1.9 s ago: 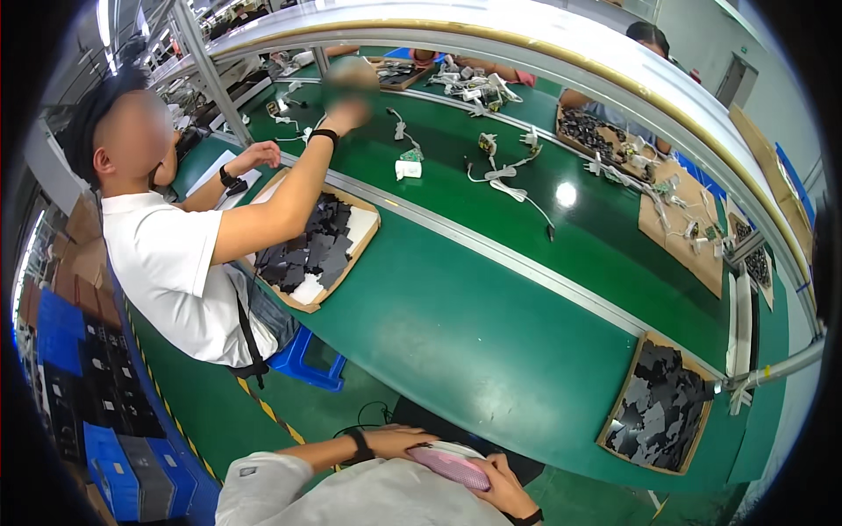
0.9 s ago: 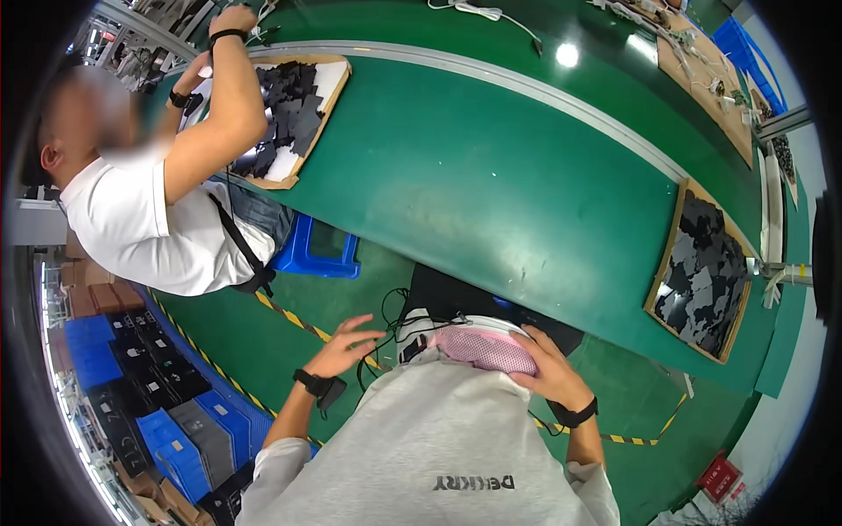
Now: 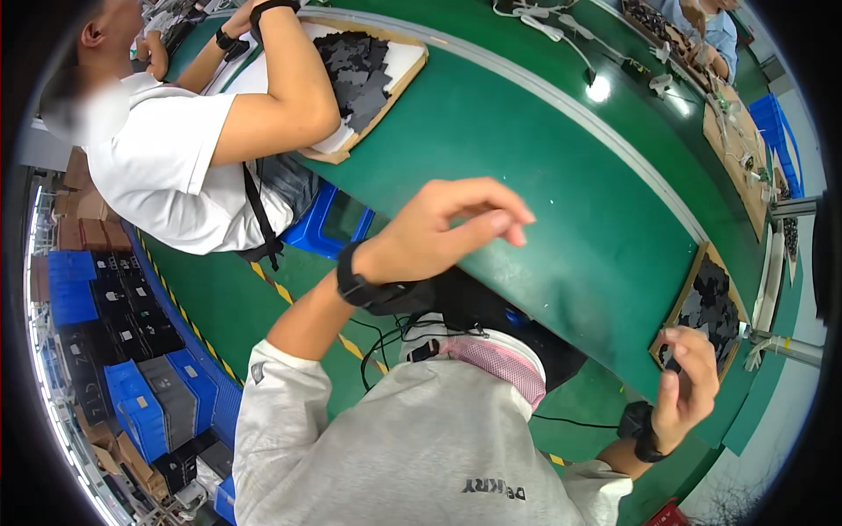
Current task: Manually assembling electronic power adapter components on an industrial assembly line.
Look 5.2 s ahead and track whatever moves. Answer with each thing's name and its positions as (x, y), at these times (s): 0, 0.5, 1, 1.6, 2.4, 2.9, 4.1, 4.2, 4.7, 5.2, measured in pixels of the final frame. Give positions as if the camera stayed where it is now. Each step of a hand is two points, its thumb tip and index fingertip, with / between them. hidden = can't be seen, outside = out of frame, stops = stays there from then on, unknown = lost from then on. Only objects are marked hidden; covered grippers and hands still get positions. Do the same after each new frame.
left hand: (505, 227)/(524, 220) (485, 339)/(501, 335) (498, 387)/(535, 367) (506, 386)/(538, 365) (569, 68)/(578, 68) (544, 25)/(550, 20) (658, 235)/(653, 215) (657, 231)/(650, 226) (650, 223)/(647, 222) (627, 198)/(628, 188)
right hand: (662, 373)/(673, 347) (531, 448)/(533, 435) (516, 427)/(519, 423) (627, 438)/(626, 437) (699, 102)/(694, 99) (538, 135)/(536, 117) (722, 147)/(724, 142) (725, 150)/(725, 143) (714, 140)/(716, 133) (658, 96)/(656, 87)

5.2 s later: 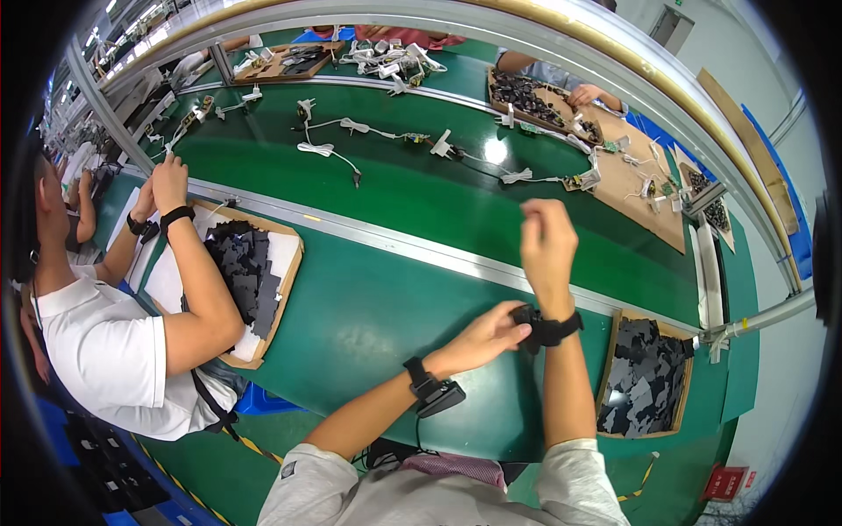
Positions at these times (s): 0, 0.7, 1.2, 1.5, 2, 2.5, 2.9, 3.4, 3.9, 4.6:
white power adapter with circuit board and cable: (425, 141) (415, 131) (499, 298) (530, 399) (514, 430) (565, 407) (580, 402) (583, 396) (554, 396) (495, 427)
small black insulating sheet: hidden hidden hidden hidden hidden (646, 407) (555, 397) (558, 392) (525, 392) hidden
left hand: (521, 325)/(522, 308) (441, 282)/(448, 277) (475, 310)/(495, 288) (491, 393)/(518, 347) (452, 436)/(468, 415) (500, 408)/(514, 381) (526, 391)/(535, 367) (533, 364)/(549, 362) (531, 389)/(541, 375) (470, 396)/(476, 378)
right hand: (531, 212)/(527, 204) (434, 153)/(426, 140) (495, 346)/(480, 338) (539, 375)/(551, 348) (526, 403)/(542, 376) (638, 408)/(652, 400) (564, 407)/(574, 388) (570, 397)/(576, 387) (549, 402)/(553, 390) (482, 452)/(482, 427)

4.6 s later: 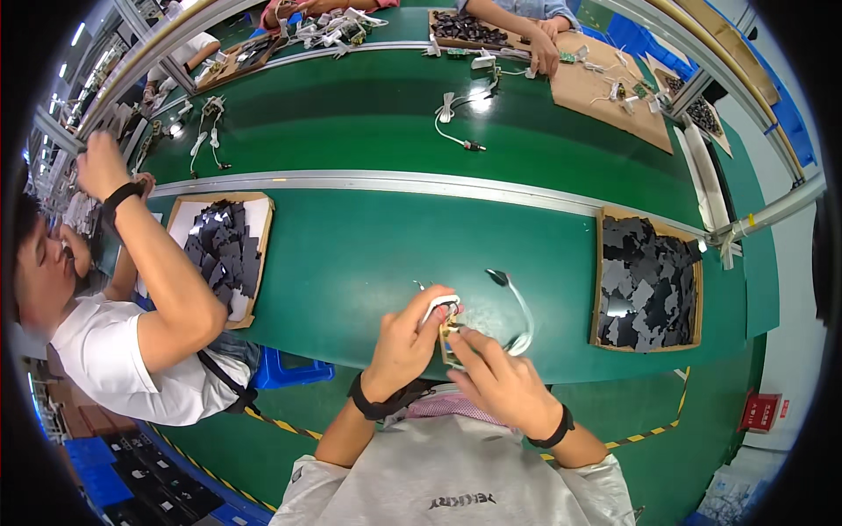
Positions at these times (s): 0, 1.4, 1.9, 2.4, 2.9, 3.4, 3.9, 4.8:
white power adapter with circuit board and cable: (449, 329) (458, 311) (455, 313) (450, 302) (453, 312) (456, 310) (450, 302) (526, 305)
left hand: (443, 311)/(446, 292) (442, 305)/(463, 287) (444, 312)/(459, 290) (453, 317)/(466, 290) (458, 326)/(470, 302) (459, 327)/(464, 295) (454, 308)/(456, 278) (528, 341)/(535, 298)
right hand: (465, 373)/(455, 341) (477, 327)/(472, 310) (473, 313)/(477, 302) (471, 322)/(479, 308) (469, 326)/(478, 301) (462, 323)/(466, 277) (457, 317)/(457, 293) (501, 323)/(503, 289)

